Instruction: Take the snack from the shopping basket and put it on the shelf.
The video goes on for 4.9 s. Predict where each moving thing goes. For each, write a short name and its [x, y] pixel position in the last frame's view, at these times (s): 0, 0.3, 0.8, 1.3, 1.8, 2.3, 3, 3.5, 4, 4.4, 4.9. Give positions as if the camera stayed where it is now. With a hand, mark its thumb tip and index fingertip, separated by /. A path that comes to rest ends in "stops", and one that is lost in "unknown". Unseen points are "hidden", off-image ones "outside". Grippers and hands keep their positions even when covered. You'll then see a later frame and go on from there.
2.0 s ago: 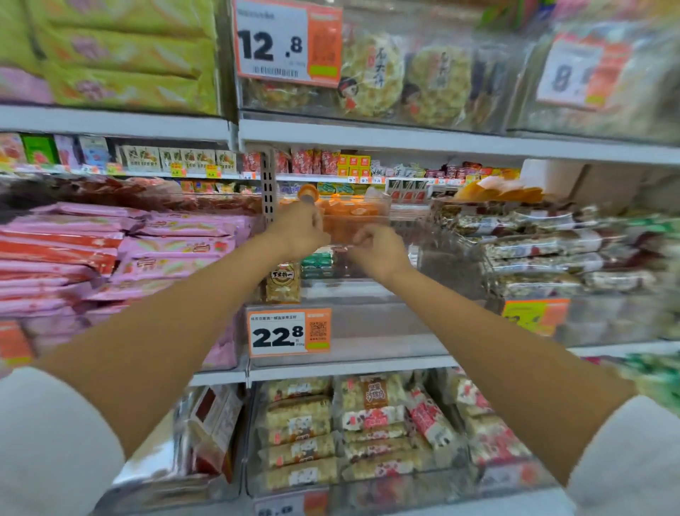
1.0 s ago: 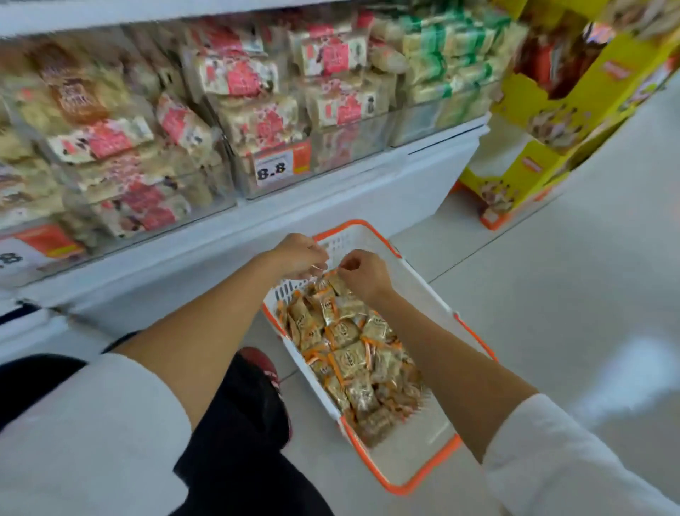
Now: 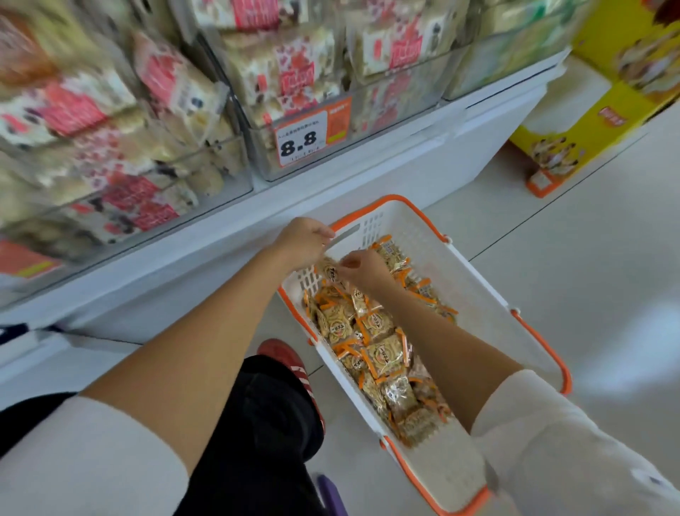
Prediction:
orange-edged snack packet: [333, 275] [340, 218] outside hidden hidden hidden outside hidden hidden hidden hidden
left hand: [320, 245]/[333, 241] [330, 194]/[342, 189] outside unknown
right hand: [340, 270]/[340, 276] [341, 198]/[347, 212] outside unknown

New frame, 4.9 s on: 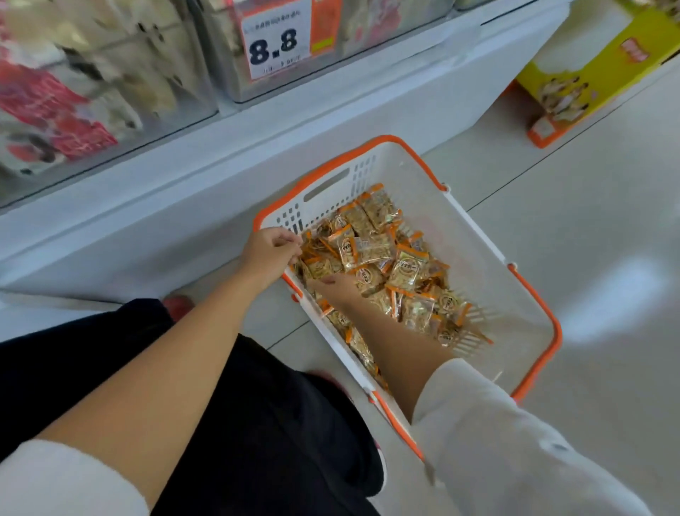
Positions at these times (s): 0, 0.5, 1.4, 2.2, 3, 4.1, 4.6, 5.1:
orange-edged snack packet: hidden [317, 251] outside hidden hidden hidden hidden hidden
left hand: [295, 248]/[303, 246] [281, 237]/[294, 229] outside unknown
right hand: [307, 285]/[322, 302] [329, 234]/[332, 254] outside unknown

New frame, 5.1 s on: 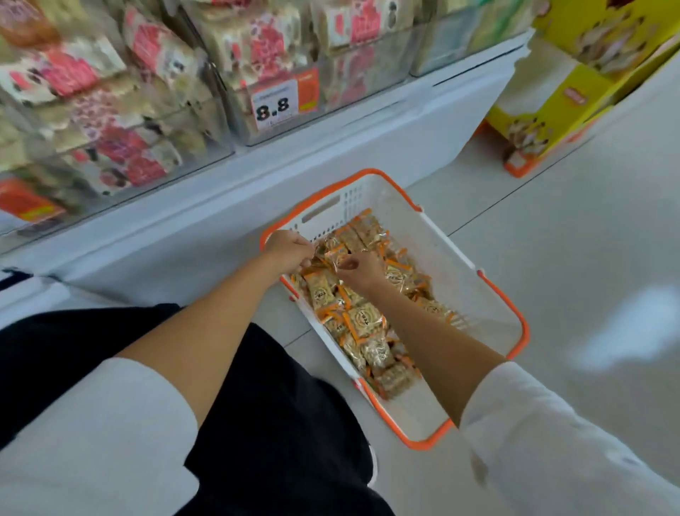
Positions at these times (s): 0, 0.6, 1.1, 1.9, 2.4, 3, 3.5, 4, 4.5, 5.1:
orange-edged snack packet: [323, 289] [323, 289] [318, 282] [271, 163] outside hidden outside outside hidden hidden
left hand: [312, 254]/[312, 255] [282, 251]/[285, 248] [281, 250]/[285, 246] [262, 145]/[258, 142] outside unknown
right hand: [338, 274]/[342, 278] [318, 312]/[332, 300] [320, 305]/[320, 307] [262, 115]/[297, 140] outside unknown

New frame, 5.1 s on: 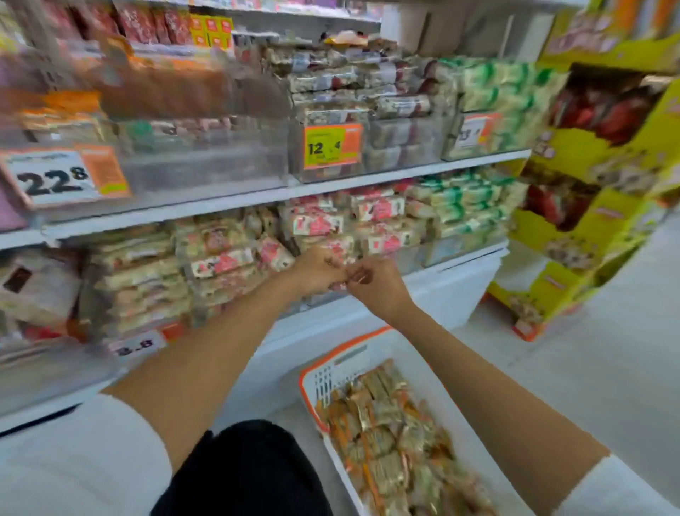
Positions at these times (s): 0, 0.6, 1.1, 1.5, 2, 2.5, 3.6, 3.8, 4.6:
orange-edged snack packet: hidden hidden [382, 443] [369, 451] [339, 325] [269, 200] [88, 152] [83, 152] [73, 151]
left hand: [353, 274]/[340, 285] [368, 407]/[370, 409] [353, 419]/[356, 418] [350, 411]/[353, 408] [333, 303]/[330, 302] [249, 171]/[250, 173] [44, 126]/[47, 116] [21, 106]/[36, 110] [28, 116]/[33, 113]
right hand: [351, 286]/[348, 284] [389, 436]/[388, 440] [392, 491]/[375, 450] [376, 452]/[381, 454] [338, 320]/[351, 319] [274, 214]/[285, 209] [91, 170]/[116, 164] [87, 168]/[108, 162] [80, 165]/[104, 167]

